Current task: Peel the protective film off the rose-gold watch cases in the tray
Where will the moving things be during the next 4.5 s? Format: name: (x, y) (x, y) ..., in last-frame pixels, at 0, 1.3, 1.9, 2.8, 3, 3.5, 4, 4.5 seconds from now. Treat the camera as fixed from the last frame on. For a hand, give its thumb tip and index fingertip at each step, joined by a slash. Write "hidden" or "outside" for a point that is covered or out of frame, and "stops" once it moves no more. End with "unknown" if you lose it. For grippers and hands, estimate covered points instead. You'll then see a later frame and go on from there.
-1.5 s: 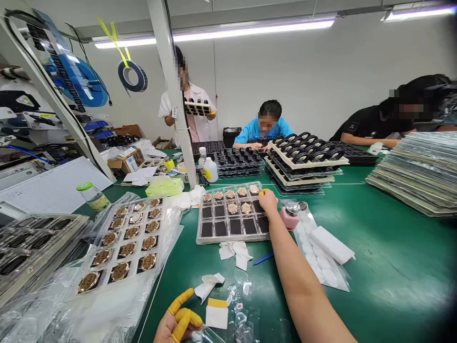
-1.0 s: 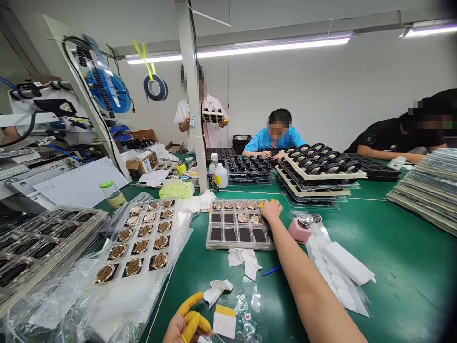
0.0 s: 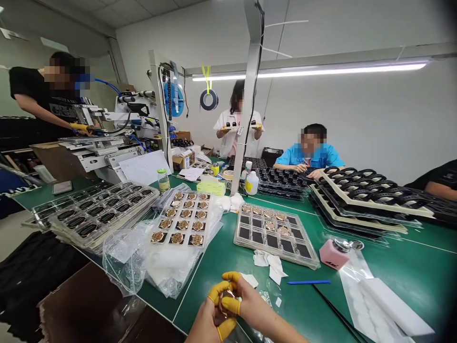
rose-gold watch case: (227, 300) (234, 311) (222, 294) (219, 294) (227, 295) (231, 300) (232, 303) (229, 298)
white cleaning cloth: (249, 280) (231, 297) (266, 256) (340, 240) (308, 243) (230, 303) stops
left hand: (236, 316)/(229, 283) (241, 312)/(237, 292) (231, 305)/(222, 281) (230, 304)/(220, 283) (237, 306)/(228, 284) (246, 318)/(240, 288) (248, 324)/(241, 292) (238, 309)/(234, 287)
right hand: (226, 299)/(222, 278) (239, 298)/(237, 307) (268, 264)/(257, 261) (351, 246)/(347, 247) (307, 242)/(301, 238) (241, 303)/(235, 304) (240, 308)/(234, 307) (240, 308)/(234, 305)

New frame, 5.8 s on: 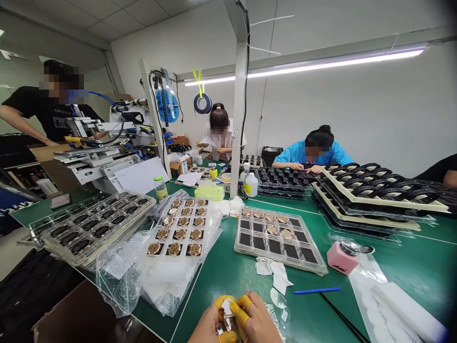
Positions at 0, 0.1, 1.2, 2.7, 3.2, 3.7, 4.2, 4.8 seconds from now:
rose-gold watch case: (228, 314) (227, 315) (227, 319) (218, 307) (227, 312) (233, 318) (235, 323) (233, 324)
white cleaning cloth: (228, 307) (227, 306) (222, 324) (246, 288) stops
left hand: (243, 340)/(238, 300) (242, 338)/(238, 301) outside/(241, 307) (226, 322)/(218, 291) (234, 329)/(228, 296) (240, 338)/(235, 302) outside/(237, 306) outside/(238, 309)
right hand: (236, 313)/(230, 307) (238, 313)/(230, 306) (231, 328)/(226, 323) (246, 310)/(246, 315) (237, 331)/(240, 338) (241, 313)/(245, 322) (239, 320)/(243, 327) (240, 324)/(241, 328)

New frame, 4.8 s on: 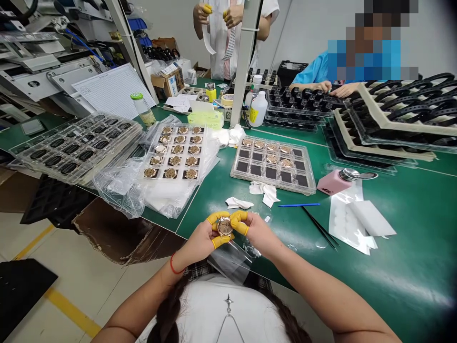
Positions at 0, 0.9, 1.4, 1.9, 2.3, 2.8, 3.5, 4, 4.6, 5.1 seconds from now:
rose-gold watch case: (225, 227) (225, 228) (215, 245) (216, 247) (215, 246) (225, 233) (301, 149) stops
white card with yellow edge: hidden hidden (237, 224) (223, 241) (223, 239) (256, 216) stops
clear plastic film sheet: (233, 260) (232, 260) (221, 281) (214, 280) (216, 280) (225, 269) (226, 230) (220, 141) (228, 163) (224, 168)
left hand: (232, 238)/(230, 216) (232, 239)/(228, 218) (220, 256)/(216, 237) (220, 258)/(216, 237) (220, 256)/(216, 237) (230, 251)/(233, 225) (216, 211)/(215, 203) (226, 121)/(226, 121) (242, 154)/(239, 152) (248, 145)/(245, 145)
right hand: (231, 226)/(231, 228) (231, 225)/(229, 226) (238, 229)/(238, 231) (227, 241)/(219, 239) (222, 244)/(218, 247) (234, 230)/(230, 215) (304, 149)/(303, 146) (280, 181)/(282, 175) (280, 186)/(281, 179) (284, 181)/(282, 179)

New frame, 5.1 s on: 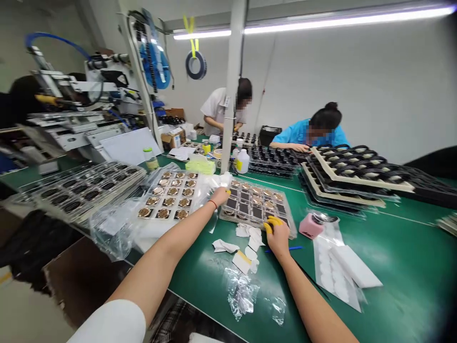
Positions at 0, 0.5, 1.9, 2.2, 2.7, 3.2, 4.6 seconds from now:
clear tray full of rose-gold watch cases: (171, 193) (171, 193) (203, 172) (261, 193) (258, 203) stops
rose-gold watch case: (182, 214) (182, 214) (169, 188) (231, 199) (231, 207) (230, 207) (206, 264)
rose-gold watch case: (185, 202) (185, 202) (185, 182) (245, 198) (242, 210) stops
small white cleaning cloth: (255, 242) (252, 242) (268, 237) (262, 236) (262, 243) (261, 238) (209, 259)
left hand: (232, 190)/(230, 189) (177, 220)/(182, 216) (161, 184)/(167, 176) (231, 196)/(238, 194) (226, 207)/(228, 201) (233, 207)/(233, 204) (213, 282)/(215, 255)
right hand: (266, 223)/(264, 221) (251, 233)/(249, 230) (270, 234)/(266, 228) (263, 241)/(260, 236) (265, 246)/(260, 243) (267, 244)/(260, 239) (217, 266)/(205, 261)

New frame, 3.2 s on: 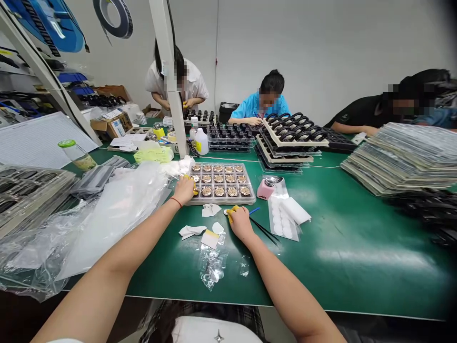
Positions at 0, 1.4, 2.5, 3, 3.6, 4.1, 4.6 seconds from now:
rose-gold watch case: (193, 191) (171, 257) (162, 234) (164, 197) (151, 220) (166, 248) (173, 251)
small white cleaning cloth: (228, 212) (172, 251) (194, 255) (180, 233) hidden hidden hidden
clear plastic film sheet: hidden (155, 208) (155, 208) (165, 206) (159, 259) (163, 271) (166, 276)
left hand: (197, 191)/(196, 188) (177, 273)/(179, 245) (164, 239)/(163, 223) (167, 201)/(164, 190) (154, 223)/(146, 213) (165, 260)/(159, 238) (174, 255)/(175, 241)
right hand: (233, 217)/(227, 214) (182, 254)/(168, 254) (201, 258)/(190, 259) (180, 239)/(176, 230) (170, 275)/(175, 243) (190, 252)/(186, 235) (191, 259)/(190, 263)

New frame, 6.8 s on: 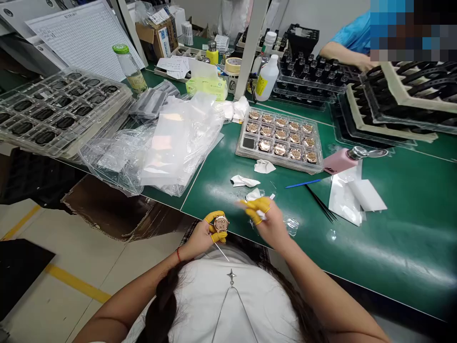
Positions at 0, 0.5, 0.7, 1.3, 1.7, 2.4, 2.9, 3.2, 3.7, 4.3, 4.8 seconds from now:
rose-gold watch case: (221, 224) (218, 226) (226, 216) (250, 139) stops
rose-gold watch case: (264, 146) (264, 146) (264, 146) (265, 144) (265, 143) (226, 202) (220, 199) (219, 206) (206, 191) (216, 197) (220, 200)
white cleaning cloth: (244, 181) (244, 181) (244, 181) (244, 181) (244, 181) (244, 181) (223, 200) (217, 207) (220, 174) stops
white card with yellow edge: (251, 207) (244, 203) (251, 195) (251, 195) (251, 195) (251, 195) (251, 195) (251, 195) (251, 195) hidden hidden
clear plastic film sheet: (225, 252) (226, 250) (231, 238) (232, 220) (232, 221) (237, 226) (230, 225) (228, 219) (224, 208) (231, 222) (227, 235)
left hand: (228, 234)/(224, 215) (226, 238)/(224, 216) (233, 230)/(231, 204) (230, 210)/(231, 196) (230, 210)/(232, 198) (237, 214)/(230, 190) (230, 212)/(226, 190) (233, 218)/(233, 196) (216, 196)/(203, 180) (223, 206)/(218, 187) (228, 212)/(225, 189)
right hand: (249, 210)/(244, 208) (247, 203)/(245, 193) (240, 207)/(237, 191) (264, 139)/(261, 137) (265, 150)/(261, 143) (223, 202)/(225, 199) (231, 200)/(227, 200) (225, 208)/(219, 210) (221, 214)/(220, 200) (227, 201)/(229, 204) (227, 198)/(228, 203)

